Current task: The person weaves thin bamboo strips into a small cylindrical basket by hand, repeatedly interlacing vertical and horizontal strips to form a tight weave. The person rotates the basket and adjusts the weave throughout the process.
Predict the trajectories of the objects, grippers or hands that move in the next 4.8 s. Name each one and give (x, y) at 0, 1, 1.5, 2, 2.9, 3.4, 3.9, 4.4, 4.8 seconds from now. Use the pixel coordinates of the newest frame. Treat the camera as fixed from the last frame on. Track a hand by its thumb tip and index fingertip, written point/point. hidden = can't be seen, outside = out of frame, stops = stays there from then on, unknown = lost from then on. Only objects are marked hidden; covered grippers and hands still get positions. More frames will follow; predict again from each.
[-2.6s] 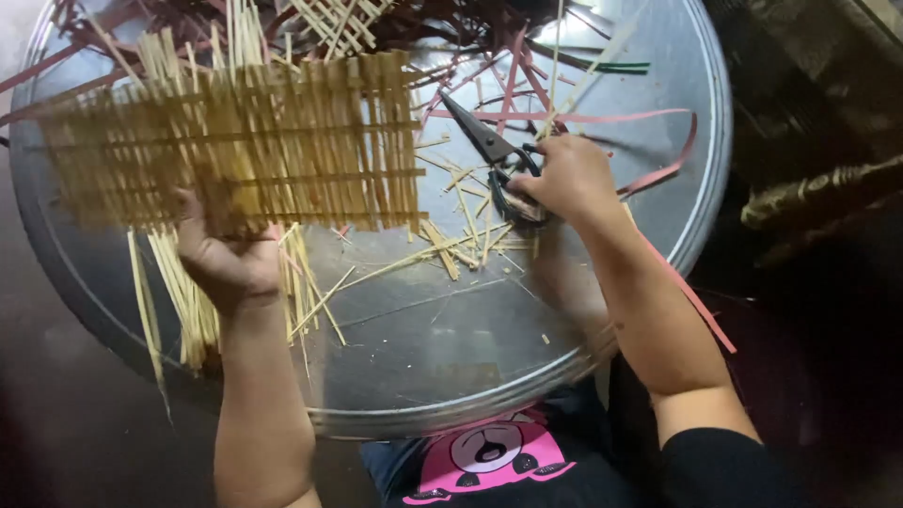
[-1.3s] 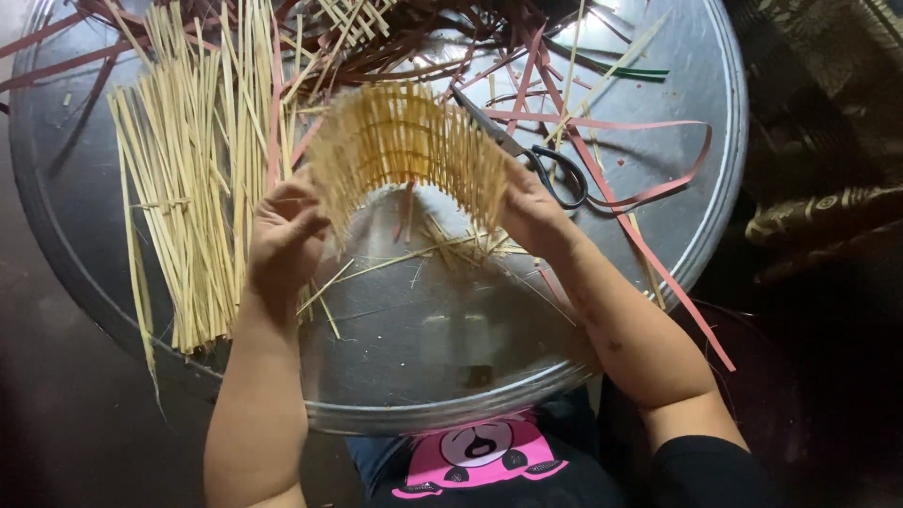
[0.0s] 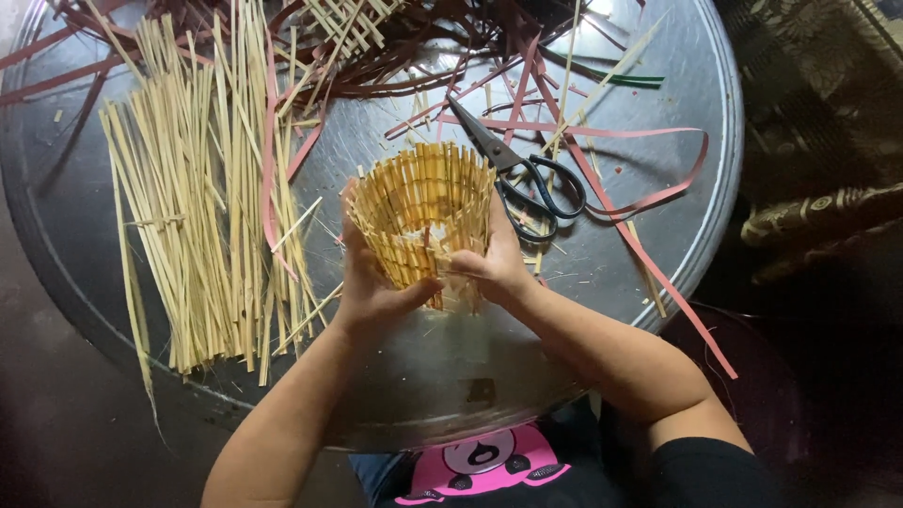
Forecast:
woven bamboo basket panel: (420, 223) (414, 219) (412, 218) (410, 215) (436, 209) (426, 211) (423, 215) stops
left hand: (445, 292)/(350, 176) (435, 265)/(360, 202) (448, 262)/(365, 201) (447, 255)/(372, 206) (428, 265)/(387, 237) (438, 266)/(389, 235) (435, 256)/(386, 237) stops
right hand: (449, 268)/(471, 178) (446, 233)/(462, 168) (437, 222)/(460, 158) (438, 215)/(457, 158) (457, 234)/(464, 147) (443, 248)/(465, 153) (441, 250)/(454, 156) (431, 261)/(454, 159) (425, 250)/(462, 157)

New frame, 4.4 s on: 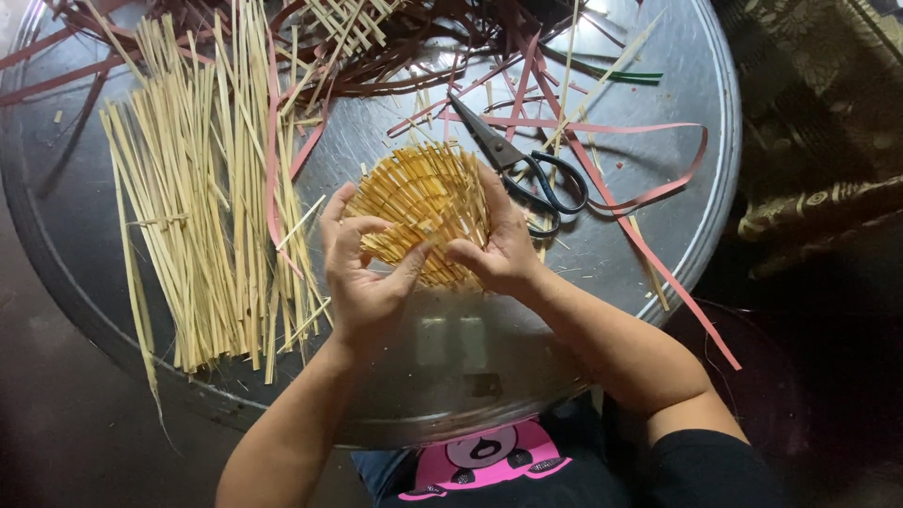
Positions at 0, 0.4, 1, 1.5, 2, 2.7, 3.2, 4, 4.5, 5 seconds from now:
woven bamboo basket panel: (423, 214) (422, 212) (422, 211) (423, 210) (448, 253) (415, 302) (423, 333) (407, 320) (412, 321) (404, 327)
left hand: (435, 245)/(390, 232) (437, 246)/(393, 238) (434, 245)/(399, 230) (422, 248)/(345, 191) (478, 351)/(366, 262) (442, 362)/(348, 277) (456, 372)/(363, 295) (451, 382)/(367, 298) (455, 379)/(362, 288) (444, 370)/(321, 301)
right hand: (436, 255)/(457, 153) (429, 244)/(465, 151) (426, 249)/(464, 154) (432, 242)/(467, 149) (487, 258)/(494, 162) (455, 329)/(439, 234) (457, 392)/(428, 282) (458, 376)/(445, 246) (474, 376)/(465, 244) (454, 365)/(449, 233)

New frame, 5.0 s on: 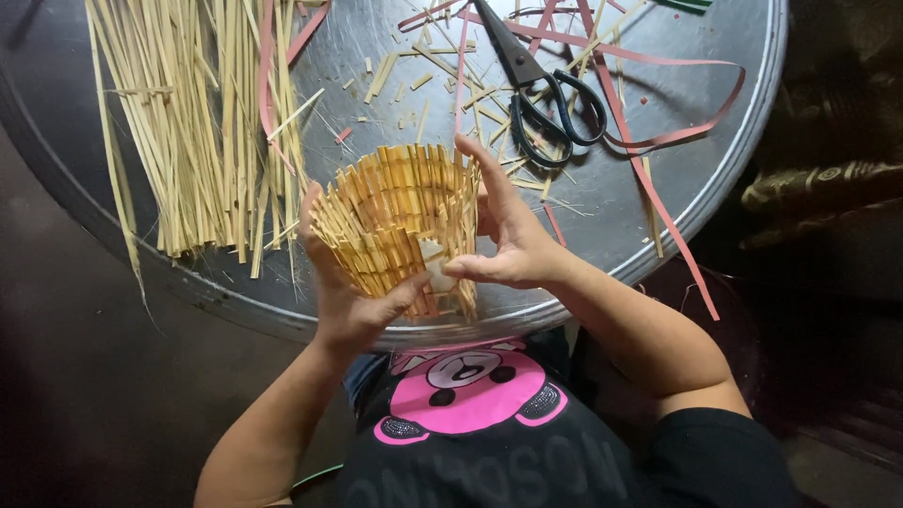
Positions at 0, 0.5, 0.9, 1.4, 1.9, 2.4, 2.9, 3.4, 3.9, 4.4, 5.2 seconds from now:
woven bamboo basket panel: (398, 229) (397, 233) (401, 237) (405, 239) (402, 243) (405, 245) (441, 319) (446, 355) (458, 362) (459, 371) (465, 368)
left hand: (433, 278)/(313, 186) (430, 279)/(308, 201) (435, 281)/(314, 210) (438, 290)/(314, 214) (426, 294)/(303, 226) (436, 312)/(307, 229) (437, 363)/(352, 283) (420, 371)/(396, 317) (439, 358)/(440, 341) (449, 369)/(460, 343) (451, 370)/(453, 352)
right hand: (445, 273)/(457, 136) (442, 269)/(462, 143) (435, 265)/(469, 148) (445, 263)/(473, 156) (436, 279)/(451, 180) (441, 268)/(449, 183) (464, 315)/(473, 260) (466, 329)/(469, 299) (483, 340)/(486, 316) (481, 343)/(486, 322) (480, 345)/(492, 330)

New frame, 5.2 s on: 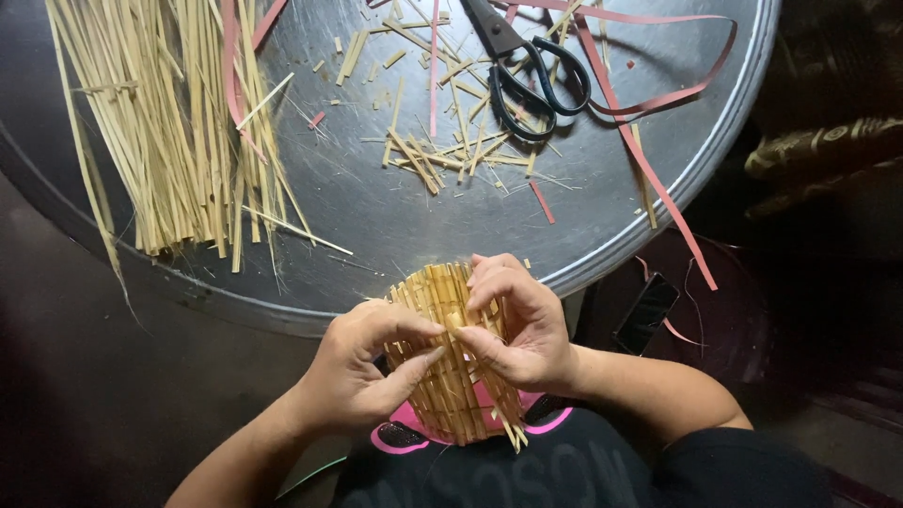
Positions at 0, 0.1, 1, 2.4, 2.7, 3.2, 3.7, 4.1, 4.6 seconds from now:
left hand: (434, 356)/(435, 337) (437, 354)/(435, 339) (441, 355)/(438, 347) (438, 338)/(435, 311) (431, 339)/(431, 304) (428, 353)/(434, 307) (431, 353)/(437, 313) (440, 351)/(440, 320) (443, 344)/(449, 316)
right hand: (462, 329)/(473, 313) (460, 332)/(472, 313) (472, 332)/(474, 320) (458, 329)/(448, 302) (455, 330)/(445, 299) (458, 334)/(454, 302) (457, 335)/(455, 314) (459, 331)/(451, 314) (464, 322)/(463, 274)

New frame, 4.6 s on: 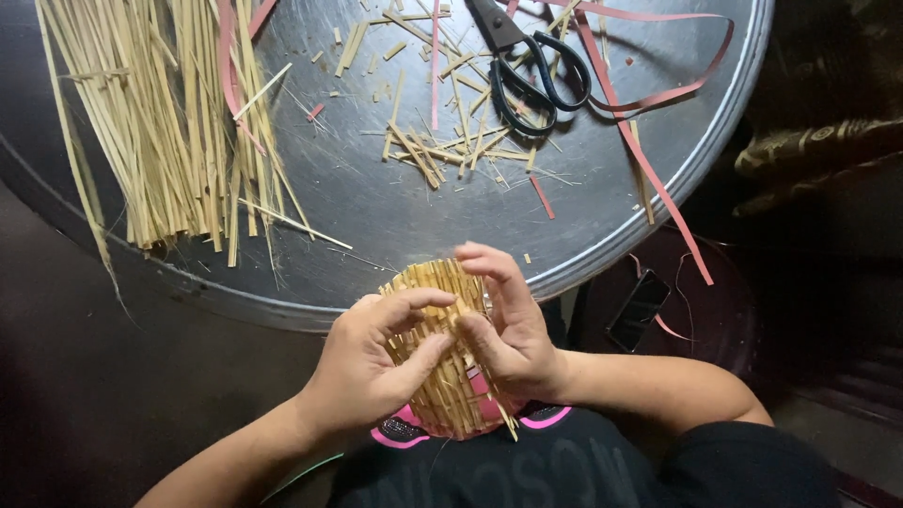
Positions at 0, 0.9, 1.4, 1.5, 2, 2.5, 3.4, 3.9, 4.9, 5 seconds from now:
left hand: (446, 339)/(452, 310) (446, 364)/(454, 312) stops
right hand: (468, 316)/(466, 268) (474, 375)/(460, 275) (481, 377)/(447, 270) (484, 374)/(447, 270) (478, 374)/(462, 280) (477, 370)/(465, 296) (474, 371)/(459, 292) (472, 370)/(465, 293) stops

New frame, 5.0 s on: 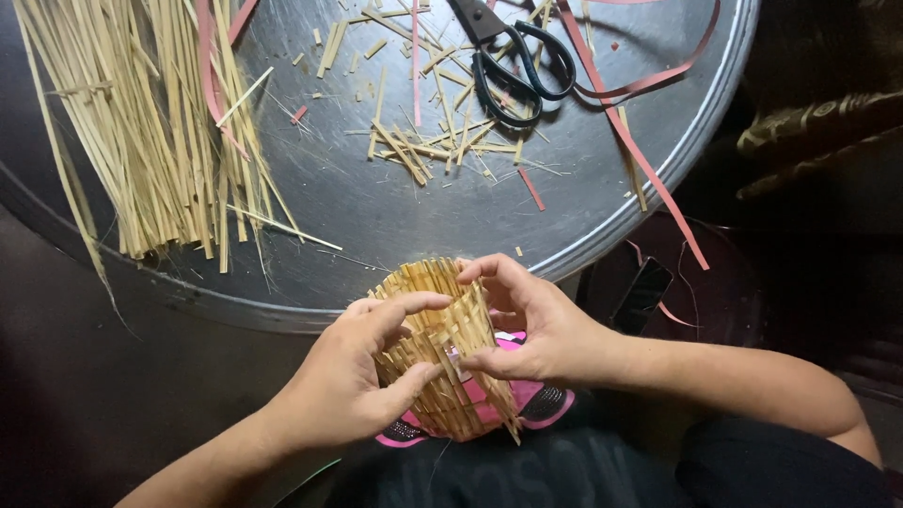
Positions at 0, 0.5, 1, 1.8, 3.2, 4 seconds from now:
left hand: (439, 367)/(449, 307) (432, 381)/(447, 301) (431, 372)/(449, 303) (436, 376)/(441, 310) (438, 376)/(436, 339) (435, 377)/(436, 331)
right hand: (462, 365)/(458, 291) (464, 363)/(464, 291) (457, 364)/(463, 292) (463, 364)/(451, 292) (464, 364)/(470, 318) (466, 368)/(478, 310)

